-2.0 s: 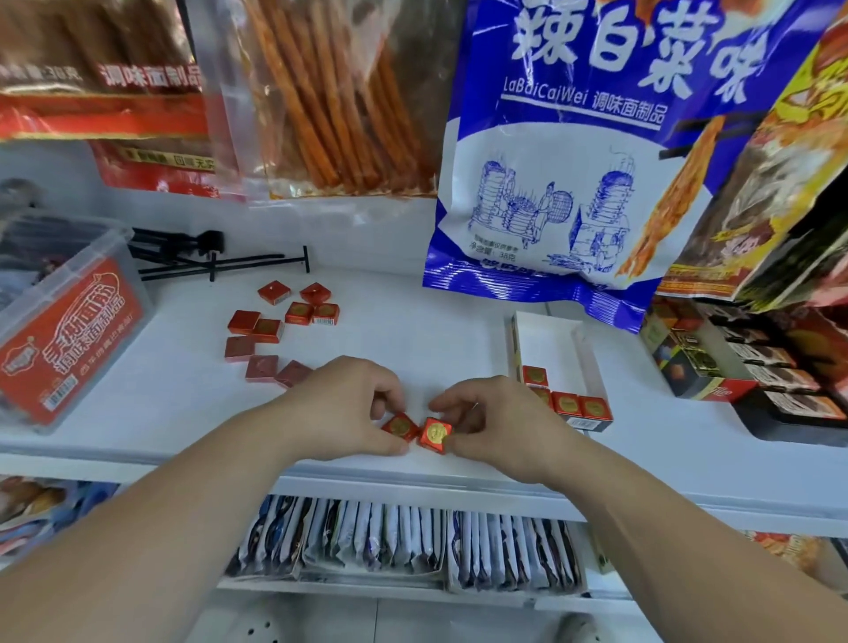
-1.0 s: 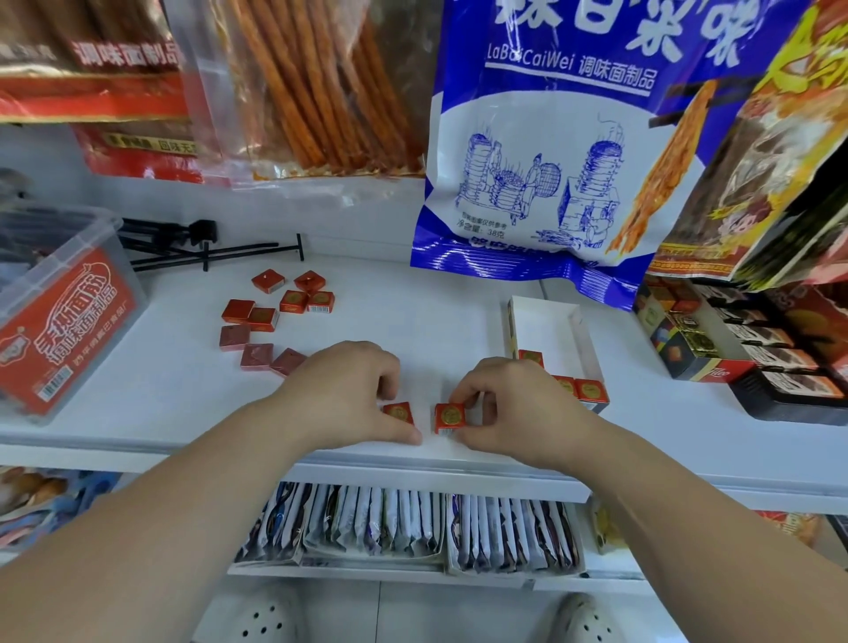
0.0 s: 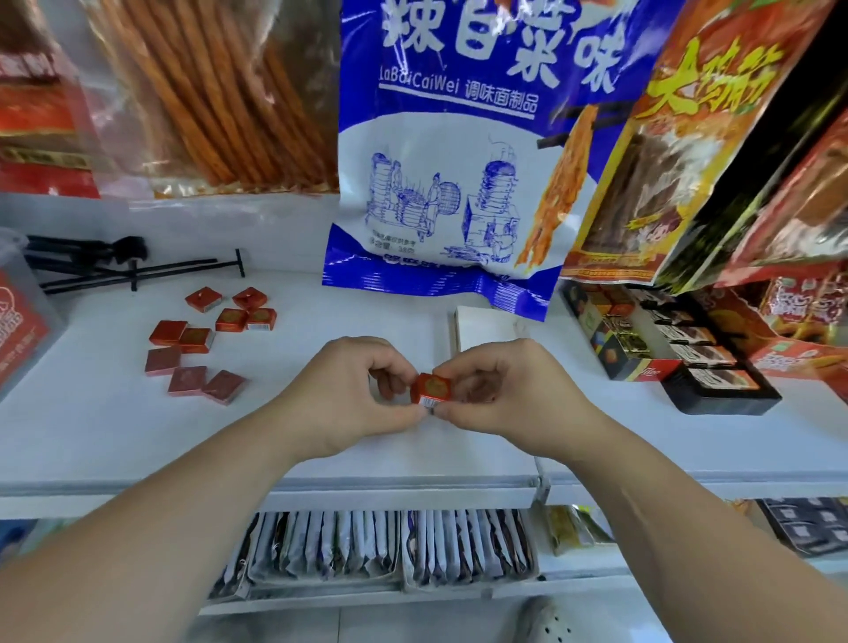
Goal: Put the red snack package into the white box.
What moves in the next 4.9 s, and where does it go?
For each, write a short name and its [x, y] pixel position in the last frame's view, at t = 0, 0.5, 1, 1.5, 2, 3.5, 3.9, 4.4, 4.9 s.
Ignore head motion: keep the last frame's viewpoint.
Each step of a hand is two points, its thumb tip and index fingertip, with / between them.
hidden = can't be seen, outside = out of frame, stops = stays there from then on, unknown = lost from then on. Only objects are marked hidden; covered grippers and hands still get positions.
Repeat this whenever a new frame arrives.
white cardboard display box: [488, 331] [488, 331] [511, 372] [509, 366] [498, 361] stops
small red square snack pack: [433, 388] [507, 353] [508, 363] [503, 371] stops
small red square snack pack: [261, 318] [261, 318] [261, 318] [261, 318] [261, 318] [358, 420] [423, 422] [421, 438] [417, 439]
small red square snack pack: [196, 339] [196, 339] [196, 339] [196, 339] [196, 339] [251, 349] [358, 391] [376, 438] [381, 435]
left hand: [427, 413]/[421, 393] [494, 373]/[486, 339] [480, 401]/[469, 349] [474, 401]/[467, 344] [432, 372]/[422, 330] [259, 344]/[239, 352] [367, 402]/[358, 380] [395, 461]/[377, 417] [387, 454]/[376, 432]
right hand: [435, 408]/[431, 382] [498, 373]/[497, 349] [504, 372]/[497, 357] [505, 366]/[499, 362] [488, 336]/[489, 330] [356, 417]/[351, 404] [412, 423]/[417, 392] [419, 446]/[418, 398] [416, 447]/[423, 427]

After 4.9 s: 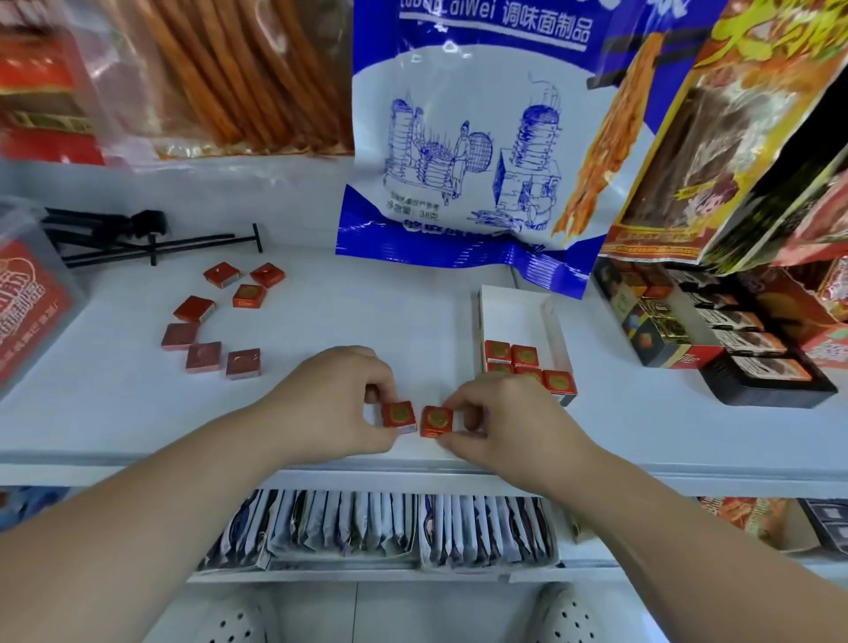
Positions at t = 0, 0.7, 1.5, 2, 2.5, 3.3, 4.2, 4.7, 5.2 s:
small red square snack pack: [436, 422] [436, 415] [475, 379] [555, 337] [554, 341] [551, 359] stops
small red square snack pack: [399, 416] [399, 419] [455, 379] hidden hidden hidden hidden hidden hidden
small red square snack pack: [249, 296] [249, 296] [249, 296] [249, 296] [249, 296] [249, 296] [249, 296] [273, 301] [386, 377]
small red square snack pack: [223, 274] [223, 274] [223, 274] [223, 274] [223, 274] [223, 274] [223, 274] [223, 275] [327, 323]
small red square snack pack: [195, 309] [195, 309] [195, 309] [195, 309] [195, 309] [195, 309] [195, 309] [205, 318] [314, 361]
left hand: [404, 436]/[393, 413] [401, 440]/[398, 414] [462, 401]/[458, 377] [546, 344]/[538, 315] [517, 390]/[498, 330] [513, 391]/[495, 319] [202, 307]/[177, 274] [236, 305]/[230, 259] [341, 350]/[321, 340]
right hand: [435, 431]/[442, 410] [427, 441]/[441, 392] [474, 404]/[477, 375] [550, 355]/[566, 336] [553, 356]/[549, 330] [554, 335]/[539, 325] [262, 299]/[255, 269] [261, 306]/[260, 286] [369, 397]/[371, 366]

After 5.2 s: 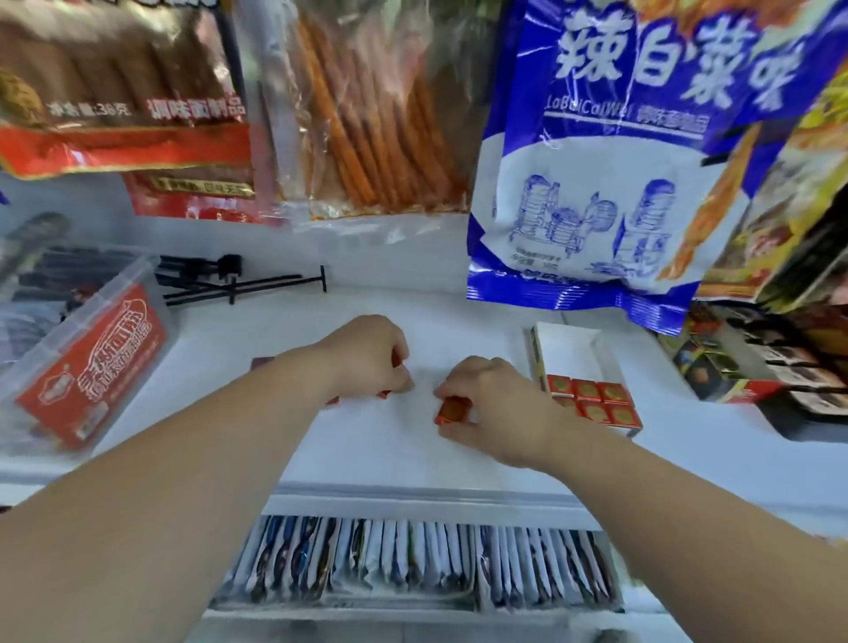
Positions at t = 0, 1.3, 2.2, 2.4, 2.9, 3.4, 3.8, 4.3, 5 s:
white cardboard display box: [582, 377] [582, 377] [582, 377] [582, 377] [582, 377] [582, 377] [584, 379] [605, 419] [615, 424]
small red square snack pack: [453, 410] [521, 459] [534, 459] [538, 464] [582, 428] [629, 405] [619, 372] [589, 385] [582, 407]
small red square snack pack: hidden [484, 464] [496, 471] [502, 470] [546, 435] hidden hidden hidden hidden
small red square snack pack: [396, 358] [430, 415] stops
small red square snack pack: [384, 394] hidden [408, 433] stops
left hand: [411, 383]/[389, 373] [495, 473]/[515, 434] [506, 481]/[503, 455] [519, 488]/[507, 462] [569, 457]/[551, 395] [617, 427]/[595, 373] [595, 413]/[572, 383] [604, 460]/[580, 408] [611, 472]/[589, 404]
right hand: [438, 428]/[435, 398] [528, 451]/[522, 445] [528, 469]/[532, 455] [537, 481]/[531, 454] [587, 451]/[578, 418] [621, 423]/[623, 392] [612, 379]/[620, 357] [582, 394]/[583, 369] [589, 396]/[584, 390]

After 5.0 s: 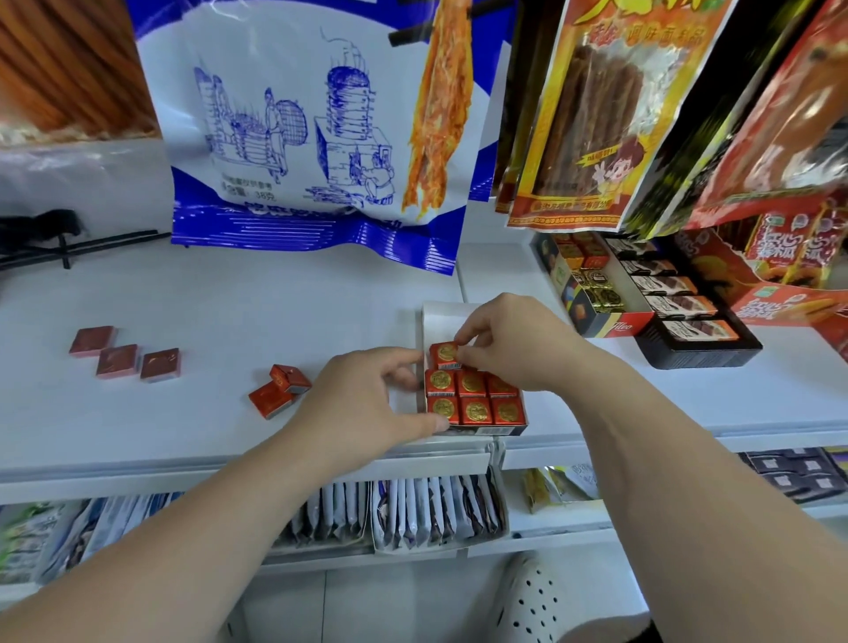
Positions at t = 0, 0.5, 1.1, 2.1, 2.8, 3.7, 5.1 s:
white cardboard display box: [469, 370] [469, 366] [458, 356] [458, 356] [458, 356] [458, 356] [468, 368]
small red square snack pack: [290, 378] [290, 378] [294, 377] [325, 398] [325, 406] [313, 396] [470, 345]
small red square snack pack: [270, 399] [270, 399] [278, 396] [272, 394] [284, 419] [308, 407] hidden
left hand: [455, 420]/[443, 351] [458, 428]/[440, 354] [280, 422]/[269, 388] [267, 407]/[276, 387] [270, 435]/[295, 381] [302, 433]/[298, 390] [458, 426]/[434, 324]
right hand: [454, 343]/[456, 336] [454, 327]/[447, 323] [292, 389]/[260, 341] [316, 417]/[309, 389] [323, 421]/[314, 392] [314, 416]/[309, 386] [470, 359]/[470, 336]

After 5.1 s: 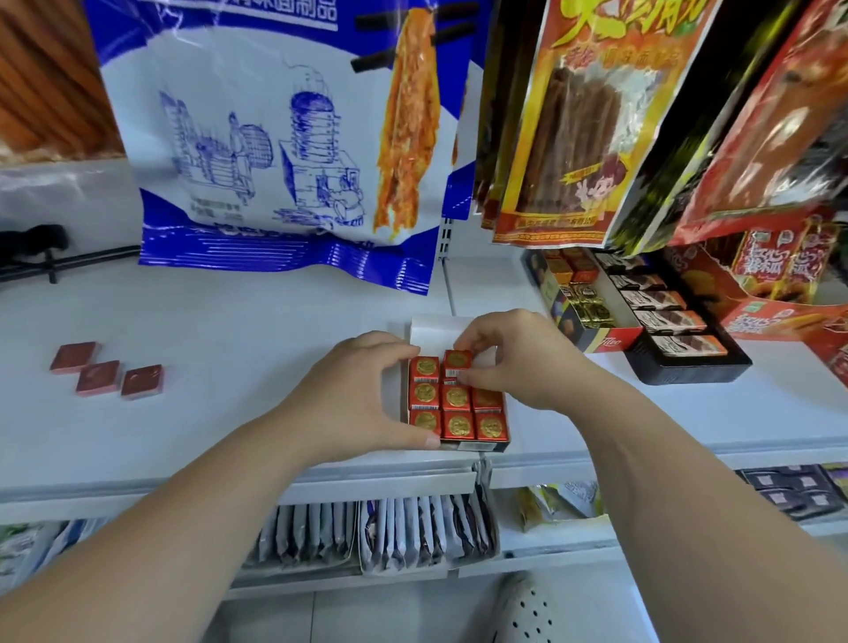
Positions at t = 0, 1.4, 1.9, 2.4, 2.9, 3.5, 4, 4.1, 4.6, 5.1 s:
small pink square snack pack: [142, 381] hidden [148, 391] [262, 402] [275, 407] [278, 408] [264, 400] [249, 409] [291, 386] [451, 363]
small pink square snack pack: [98, 378] hidden [112, 387] [181, 412] [195, 424] [199, 425] [218, 433] [221, 428] [268, 390] [433, 361]
left hand: [442, 444]/[421, 339] [153, 373]/[168, 335] [128, 398]/[132, 387] [180, 389]/[201, 382] [199, 408]/[202, 387] [224, 445]/[210, 406] [218, 453]/[216, 428] [232, 448]/[223, 424] [279, 416]/[272, 390] [440, 389]/[436, 363]
right hand: [457, 375]/[458, 352] [257, 372]/[261, 352] [149, 417]/[130, 375] [261, 391]/[256, 377] [288, 390]/[275, 372] [266, 435]/[268, 374] [264, 419]/[262, 389] [253, 430]/[249, 397] [286, 410]/[279, 382] [441, 390]/[448, 373]

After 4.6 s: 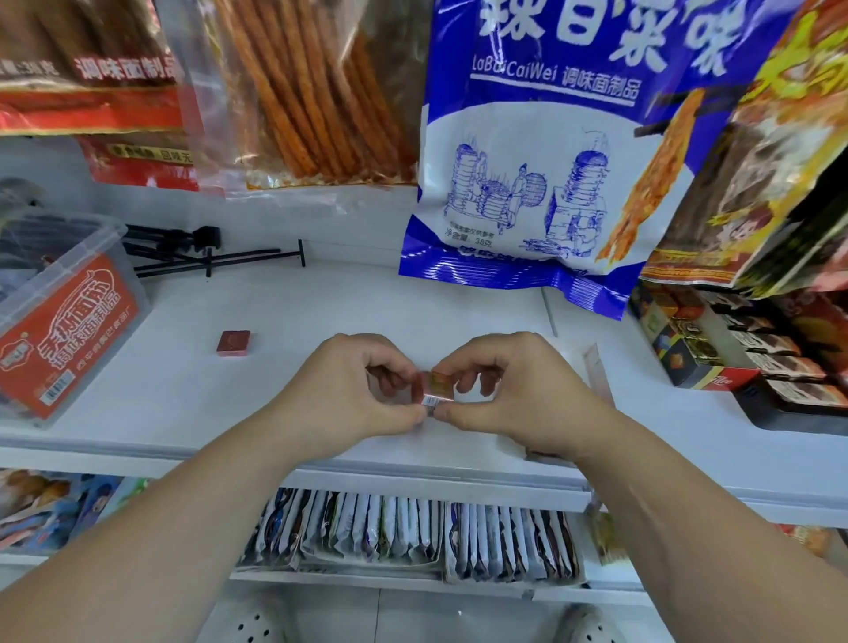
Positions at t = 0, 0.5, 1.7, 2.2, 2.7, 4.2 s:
small pink square snack pack: [439, 388] [589, 384] [602, 385] [594, 395] [588, 396] hidden
small pink square snack pack: [420, 390] [566, 381] hidden hidden hidden hidden
small pink square snack pack: [233, 342] [233, 342] [233, 342] [233, 342] [233, 342] [427, 352]
left hand: [425, 415]/[421, 390] [572, 407]/[568, 382] [552, 451]/[533, 362] [547, 449]/[539, 361] [549, 451]/[539, 358] [423, 325]/[438, 353]
right hand: [435, 409]/[431, 384] [577, 409]/[585, 393] [597, 405]/[610, 388] [595, 385]/[589, 389] [594, 381]/[581, 383] [421, 375]/[420, 330]

